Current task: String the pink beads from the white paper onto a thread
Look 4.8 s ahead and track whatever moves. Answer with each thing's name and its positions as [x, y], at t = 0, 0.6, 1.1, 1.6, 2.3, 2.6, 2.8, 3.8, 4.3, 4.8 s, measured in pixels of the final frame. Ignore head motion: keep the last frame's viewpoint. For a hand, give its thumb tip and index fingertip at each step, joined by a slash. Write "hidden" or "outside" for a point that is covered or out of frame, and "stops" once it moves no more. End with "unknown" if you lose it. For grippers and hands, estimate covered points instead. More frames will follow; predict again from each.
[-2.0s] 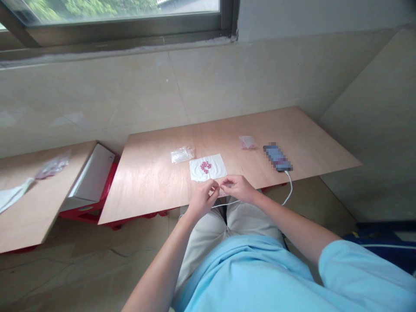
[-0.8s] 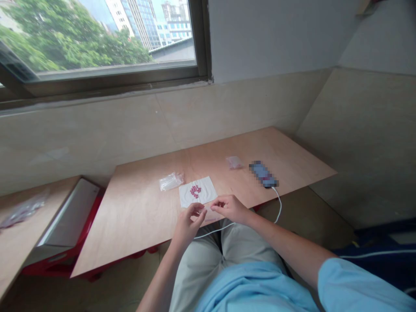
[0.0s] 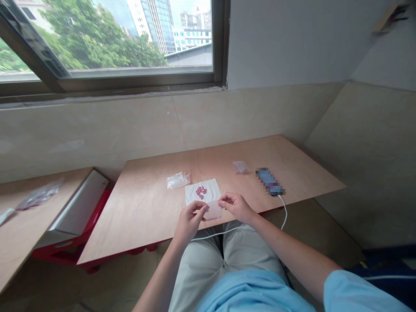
small clear zip bag: [213, 211] [239, 159] [239, 164] hidden hidden hidden hidden hidden hidden hidden
small clear zip bag: hidden hidden hidden hidden [182, 189] [187, 198] [190, 203] stops
left hand: [207, 207]/[208, 209] [204, 206]/[203, 201] [193, 197]/[194, 196] [182, 184]/[180, 171] [187, 190]/[188, 182] [189, 202]/[190, 194] [192, 207]/[193, 197] stops
right hand: [219, 203]/[218, 203] [243, 157]/[243, 158] [238, 181]/[236, 180] [224, 208]/[222, 209] [224, 208]/[219, 202] [222, 210]/[218, 205] [209, 202]/[207, 200] [203, 190]/[202, 192] stops

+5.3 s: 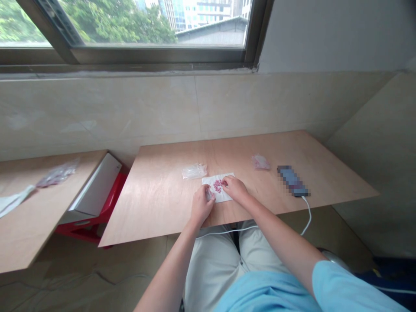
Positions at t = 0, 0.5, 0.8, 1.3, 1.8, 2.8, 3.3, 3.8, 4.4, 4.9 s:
right hand: [224, 186]/[223, 185] [223, 180]/[222, 181] [221, 182]/[219, 183] [224, 181]/[223, 182] [225, 182]/[223, 185] [227, 184]/[225, 182] [217, 182]/[215, 183] [222, 189]/[220, 188] [220, 186]/[218, 186] [221, 192]/[220, 191]

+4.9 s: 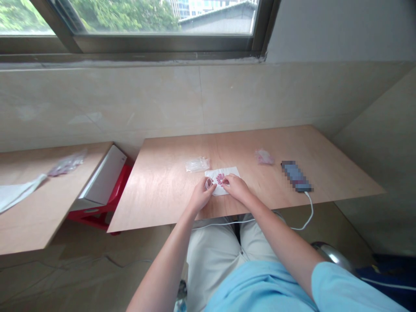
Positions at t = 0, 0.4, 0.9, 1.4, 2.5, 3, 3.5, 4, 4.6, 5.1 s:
small clear zip bag: [209, 184] [210, 184] [215, 189] [243, 203] [246, 206] [248, 203] [232, 189] [264, 166] [265, 154] hidden
left hand: [216, 185]/[213, 185] [217, 185]/[215, 183] [219, 181]/[223, 179] [244, 187]/[250, 185] [245, 204]/[245, 206] [245, 202]/[246, 202] [227, 190]/[226, 190] [234, 195]/[231, 191] [218, 181]/[217, 179] [203, 168]/[200, 155]
right hand: [223, 185]/[222, 184] [235, 166]/[232, 170] [238, 182]/[236, 184] [243, 202]/[237, 206] [250, 204]/[246, 205] [251, 201]/[249, 203] [255, 188]/[255, 188] [267, 163]/[262, 162] [271, 162]/[269, 160] [251, 194]/[247, 194]

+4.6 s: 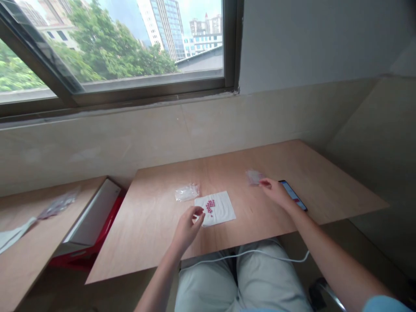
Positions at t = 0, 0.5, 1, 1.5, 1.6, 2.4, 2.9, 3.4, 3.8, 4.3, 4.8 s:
small clear zip bag: hidden hidden [193, 192] [217, 237] [213, 238] [201, 219] stops
left hand: [204, 214]/[205, 211] [194, 197]/[191, 183] [198, 196]/[197, 187] [225, 240]/[225, 227] [220, 238]/[221, 227] [205, 221]/[203, 213] stops
right hand: [261, 185]/[259, 183] [240, 226]/[237, 226] [242, 226]/[237, 226] [224, 255]/[212, 237] [219, 255]/[207, 241] [215, 210]/[215, 213] [219, 199]/[216, 198] [216, 202]/[214, 203] [211, 201]/[211, 206] [217, 207]/[217, 207] [211, 208]/[210, 210]

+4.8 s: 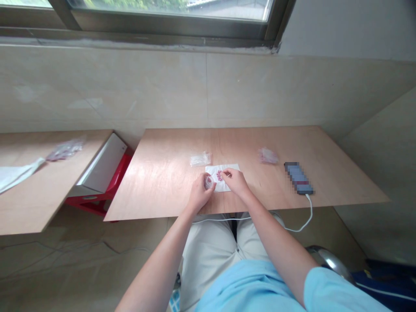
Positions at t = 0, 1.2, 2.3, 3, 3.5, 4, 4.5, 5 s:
left hand: [215, 184]/[212, 177] [213, 178]/[214, 173] [219, 183]/[219, 177] [212, 178]/[211, 176] [215, 182]/[213, 179] [211, 177]/[213, 174] stops
right hand: [221, 175]/[219, 176] [222, 175]/[221, 176] [218, 169]/[217, 169] [226, 174]/[225, 173] [226, 167]/[225, 168] [222, 173]/[220, 174] [217, 189]/[213, 189] [226, 176]/[223, 173]

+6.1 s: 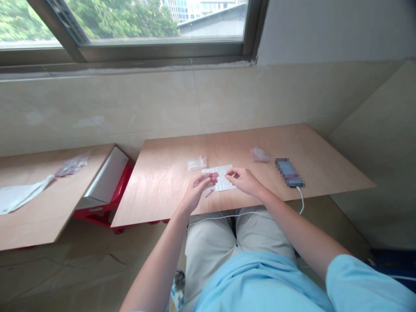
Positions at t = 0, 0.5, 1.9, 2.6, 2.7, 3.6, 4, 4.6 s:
small clear zip bag: [208, 190] [235, 205] [237, 202] [237, 194] [234, 192] [237, 199] [236, 194] [232, 197]
left hand: [211, 179]/[214, 177] [239, 192]/[246, 188] [237, 201]/[238, 202] [230, 194]/[231, 197] [226, 191]/[226, 194] [235, 195]/[234, 197] [231, 191]/[231, 194] [224, 186]/[221, 186]
right hand: [227, 177]/[226, 179] [239, 204]/[233, 205] [240, 200]/[238, 200] [248, 188]/[246, 189] [250, 183]/[248, 185] [241, 193]/[239, 194] [243, 191]/[241, 192] [237, 197]/[236, 194]

